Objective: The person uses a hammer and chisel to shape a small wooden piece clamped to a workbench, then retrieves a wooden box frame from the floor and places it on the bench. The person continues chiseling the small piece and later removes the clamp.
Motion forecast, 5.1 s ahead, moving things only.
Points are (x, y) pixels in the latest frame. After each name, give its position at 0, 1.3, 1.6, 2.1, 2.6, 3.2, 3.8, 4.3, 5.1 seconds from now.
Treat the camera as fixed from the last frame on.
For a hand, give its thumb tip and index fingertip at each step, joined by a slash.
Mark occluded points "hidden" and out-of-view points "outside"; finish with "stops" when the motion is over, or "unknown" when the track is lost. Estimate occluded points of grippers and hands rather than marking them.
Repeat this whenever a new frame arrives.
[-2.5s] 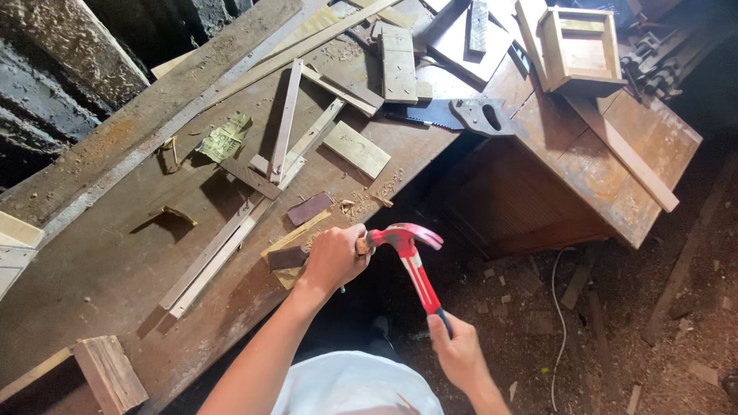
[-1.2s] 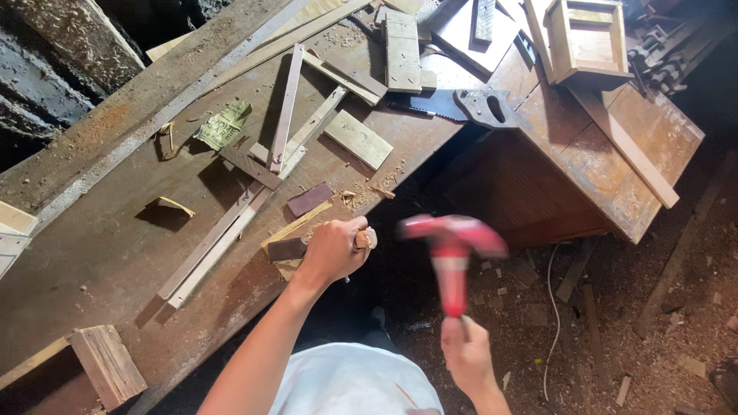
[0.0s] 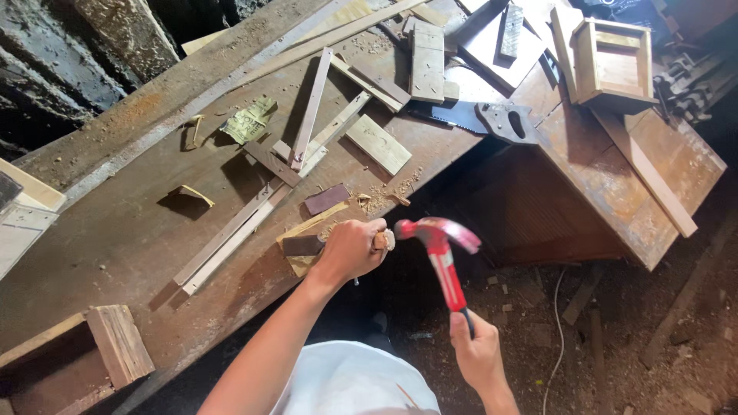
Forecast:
red claw hammer: (446, 273) (458, 286) (454, 285) (452, 292) (495, 289) (466, 290) (434, 290) (447, 287) (437, 277)
wooden-handled chisel: (345, 243) (349, 264) (348, 265) (345, 255) (343, 254) (342, 253) (343, 253) (341, 249) (340, 246)
left hand: (383, 236)/(379, 241) (388, 270)/(384, 266) (391, 275)/(385, 273) (385, 260)/(378, 255) (385, 255)/(376, 253) (382, 259)/(378, 254) (385, 261)/(377, 255) (380, 254)/(375, 247) (382, 239)/(373, 239)
right hand: (455, 314)/(455, 336) (464, 331)/(452, 353) (464, 335)/(452, 357) (461, 340)/(451, 360) (490, 338)/(471, 357) (471, 341)/(459, 358) (449, 335)/(448, 352) (457, 333)/(450, 354) (443, 319)/(434, 344)

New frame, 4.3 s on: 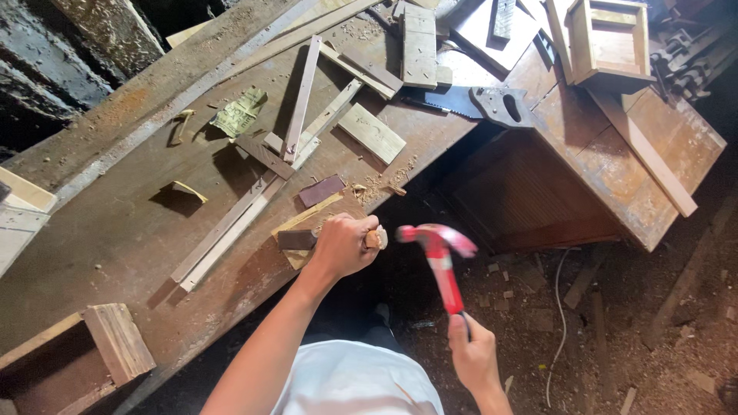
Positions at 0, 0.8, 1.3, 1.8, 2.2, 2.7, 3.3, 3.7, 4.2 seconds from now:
red claw hammer: (444, 274) (434, 265) (461, 250) (459, 250) (430, 277) (471, 268) (442, 269) (450, 269) (458, 277)
wooden-handled chisel: (336, 240) (335, 237) (332, 234) (335, 239) (333, 241) (336, 239) (334, 237) (338, 241) (339, 258)
left hand: (375, 244)/(370, 237) (378, 229)/(368, 229) (376, 224)/(367, 227) (374, 243)/(371, 237) (377, 239)/(368, 235) (376, 239)/(372, 236) (377, 233)/(367, 235) (378, 242)/(375, 237) (379, 267)/(372, 261)
right hand: (455, 320)/(448, 341) (441, 307)/(432, 332) (464, 302)/(450, 324) (469, 300)/(453, 321) (445, 318)/(441, 341) (474, 317)/(461, 337) (455, 317)/(449, 342) (463, 315)/(451, 338) (465, 323)/(451, 342)

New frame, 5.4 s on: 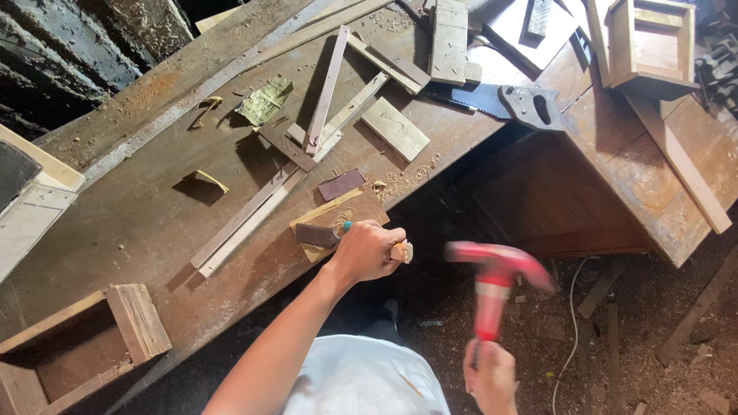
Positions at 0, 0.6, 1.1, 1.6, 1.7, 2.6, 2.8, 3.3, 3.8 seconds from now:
red claw hammer: (491, 297) (523, 300) (450, 290) (461, 295) (459, 307) (462, 292) (459, 293) (475, 300) (521, 309)
right hand: (481, 342)/(465, 353) (513, 345)/(487, 358) (467, 339)/(458, 355) (472, 343)/(462, 355) (472, 342)/(462, 359) (455, 332)/(448, 351) (470, 338)/(459, 352) (467, 334)/(451, 347) (495, 344)/(471, 345)

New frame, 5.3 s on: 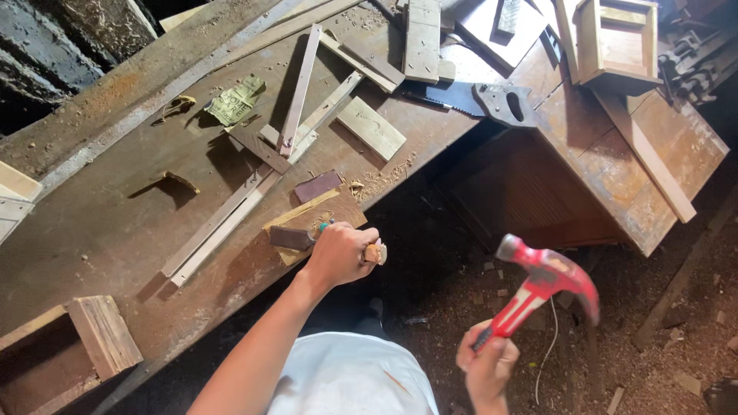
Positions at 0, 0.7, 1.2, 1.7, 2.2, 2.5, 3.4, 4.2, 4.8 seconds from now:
red claw hammer: (524, 302) (511, 269) (466, 288) (499, 290) (422, 299) (497, 318) (440, 270) (454, 262) (426, 287)
right hand: (494, 338)/(467, 341) (504, 312)/(485, 325) (453, 326)/(439, 341) (477, 326)/(456, 335) (433, 331)/(431, 335) (464, 344)/(450, 346) (440, 308)/(434, 300) (457, 292)/(445, 283) (435, 307)/(425, 317)

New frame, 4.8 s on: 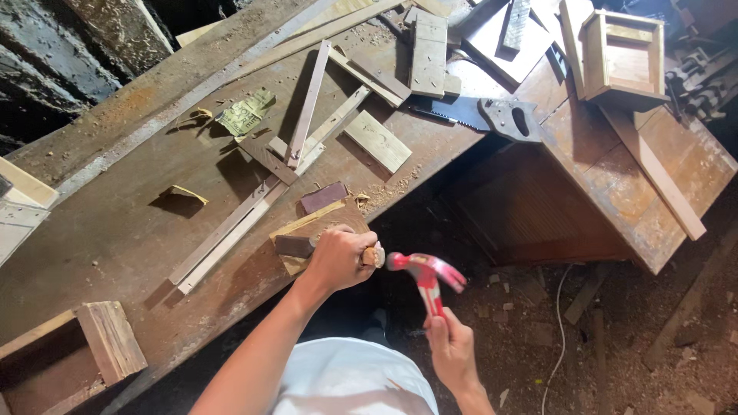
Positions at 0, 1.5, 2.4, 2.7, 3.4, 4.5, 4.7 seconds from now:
red claw hammer: (431, 297) (477, 330) (423, 316) (433, 314) (412, 262) (267, 169) (259, 152)
wooden-handled chisel: (332, 251) (328, 255) (326, 257) (328, 258) (222, 232) (127, 289) (129, 289)
left hand: (375, 258)/(370, 253) (371, 267)/(363, 264) (369, 271)/(361, 266) (370, 272)/(365, 267) (229, 205)/(232, 228) (105, 280)/(119, 301) (97, 287)/(121, 302)
right hand: (440, 318)/(430, 327) (458, 340)/(443, 340) (419, 333)/(413, 334) (429, 327)/(425, 331) (415, 274)/(407, 291) (282, 168)/(295, 175) (276, 158)/(287, 163)

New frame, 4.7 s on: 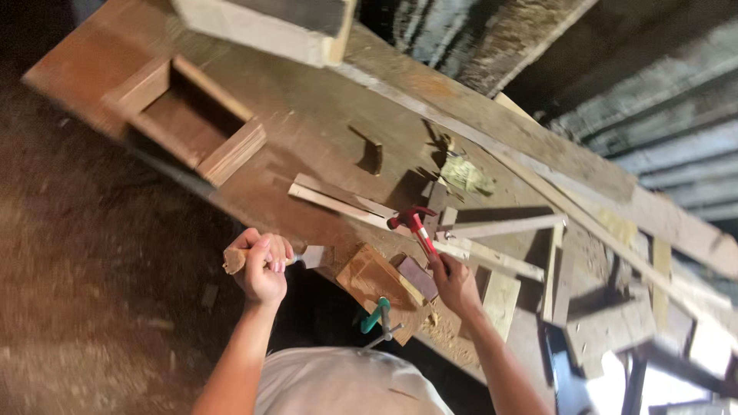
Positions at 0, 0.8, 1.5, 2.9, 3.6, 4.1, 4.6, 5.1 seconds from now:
red claw hammer: (426, 241) (388, 233) (386, 245) (387, 242) (388, 229) (382, 234) (381, 241) (384, 253)
wooden-handled chisel: (274, 261) (264, 332) (263, 347) (263, 347) (268, 340) (270, 336) (275, 295) (290, 281)
left hand: (265, 241)/(261, 263) (234, 329)/(246, 347) (224, 347)/(241, 362) (225, 347)/(242, 361) (234, 339)/(250, 354) (233, 331)/(250, 347) (213, 310)/(241, 311) (270, 273)/(273, 287)
right hand: (432, 260)/(432, 267) (403, 241)/(407, 254) (400, 247)/(406, 262) (401, 245)/(404, 256) (400, 243)/(403, 252) (397, 246)/(399, 253) (391, 256)/(396, 244) (395, 263)/(397, 249)

